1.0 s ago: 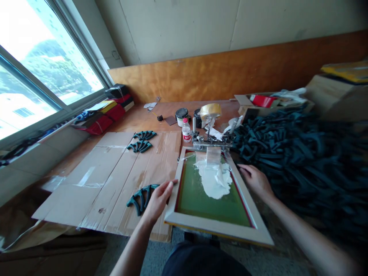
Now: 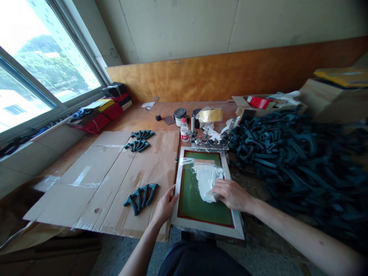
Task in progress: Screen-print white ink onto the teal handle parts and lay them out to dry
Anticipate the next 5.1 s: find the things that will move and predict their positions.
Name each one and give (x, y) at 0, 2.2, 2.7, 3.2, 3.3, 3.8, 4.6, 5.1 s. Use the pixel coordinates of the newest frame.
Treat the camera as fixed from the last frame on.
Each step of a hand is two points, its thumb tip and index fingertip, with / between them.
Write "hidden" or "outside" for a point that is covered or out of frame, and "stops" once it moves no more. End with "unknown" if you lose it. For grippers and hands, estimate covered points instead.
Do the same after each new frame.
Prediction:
screen-printing frame with green mesh: (205, 190) (205, 190) (205, 190) (205, 190) (205, 190) (212, 182) (205, 190) (205, 190)
small wooden squeegee: (213, 192) hidden (212, 131) (212, 131) (212, 131) (212, 131) (210, 176) (211, 193)
bunch of teal handles: (141, 196) (139, 198) (133, 169) (132, 159) stops
left hand: (178, 194)/(176, 186) (152, 199)/(144, 196) (139, 175)/(135, 170) (139, 161)/(135, 155) (145, 151)/(142, 146) (168, 167)/(176, 170) (178, 191)/(177, 185) (178, 191)/(178, 187)
right hand: (215, 194)/(213, 196) (214, 186)/(219, 187) unknown

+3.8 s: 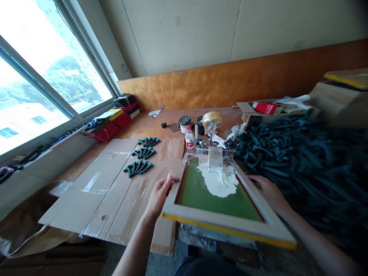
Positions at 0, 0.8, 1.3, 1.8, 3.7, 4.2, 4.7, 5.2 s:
screen-printing frame with green mesh: (217, 192) (211, 200) (211, 200) (214, 194) (214, 198) (211, 200) (211, 200) (225, 163)
small wooden squeegee: (215, 158) (216, 185) (217, 204) (215, 161) (215, 161) (217, 199) (221, 200) (214, 146)
left hand: (172, 175)/(180, 178) (182, 199)/(182, 194) (183, 199)/(183, 195) (174, 179)/(179, 180) (174, 184)/(179, 184) (181, 199)/(179, 192) (182, 199)/(180, 193) (169, 153)/(178, 153)
right hand: (246, 179)/(242, 176) (222, 191)/(218, 191) (223, 206)/(218, 207) (231, 153)/(231, 145) (243, 183)/(235, 179) (223, 201)/(221, 205) (220, 204)/(217, 203) (235, 174)/(236, 176)

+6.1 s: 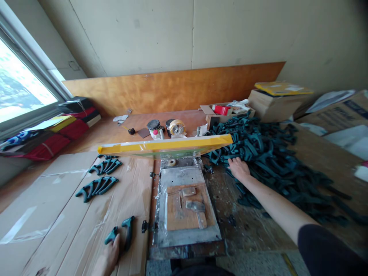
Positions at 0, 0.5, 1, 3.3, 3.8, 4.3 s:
screen-printing frame with green mesh: (167, 148) (167, 148) (177, 205) (185, 143) (185, 143) (182, 202)
teal handle: (151, 219) (106, 243) stops
teal handle: (232, 162) (192, 197) hidden (95, 251) (86, 262) (86, 262)
right hand: (230, 165)/(228, 163) (206, 193)/(192, 189) (204, 174)/(202, 170) unknown

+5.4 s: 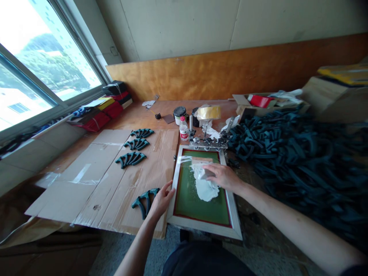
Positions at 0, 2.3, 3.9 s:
screen-printing frame with green mesh: (202, 189) (206, 185) (219, 142)
small wooden squeegee: (202, 170) (210, 128) (210, 128)
left hand: (175, 188)/(173, 182) (165, 169)/(171, 169) (161, 138)/(173, 141)
right hand: (208, 178)/(202, 171) (233, 170)/(229, 163) (220, 179)/(226, 180)

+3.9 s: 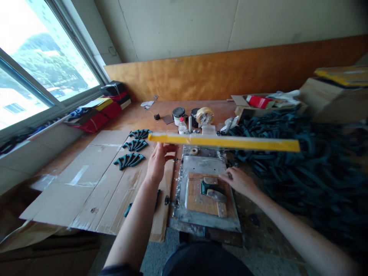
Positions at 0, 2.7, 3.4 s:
screen-printing frame with green mesh: (219, 143) (252, 140) (206, 184)
teal handle: (158, 196) (132, 176) (132, 179)
teal handle: (128, 210) (115, 175) (116, 179)
teal handle: (212, 187) (107, 177) (110, 180)
left hand: (159, 139)/(172, 142) (133, 179)/(128, 172) (166, 169)/(174, 173)
right hand: (219, 180)/(226, 181) (221, 190)/(213, 186) (231, 175)/(229, 172)

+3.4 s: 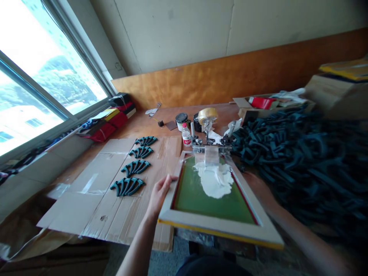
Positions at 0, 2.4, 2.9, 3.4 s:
screen-printing frame with green mesh: (212, 190) (216, 138) (216, 138) (209, 197)
right hand: (237, 180)/(236, 176) (312, 157)/(294, 152) (225, 192)/(215, 189) (230, 170)/(227, 163)

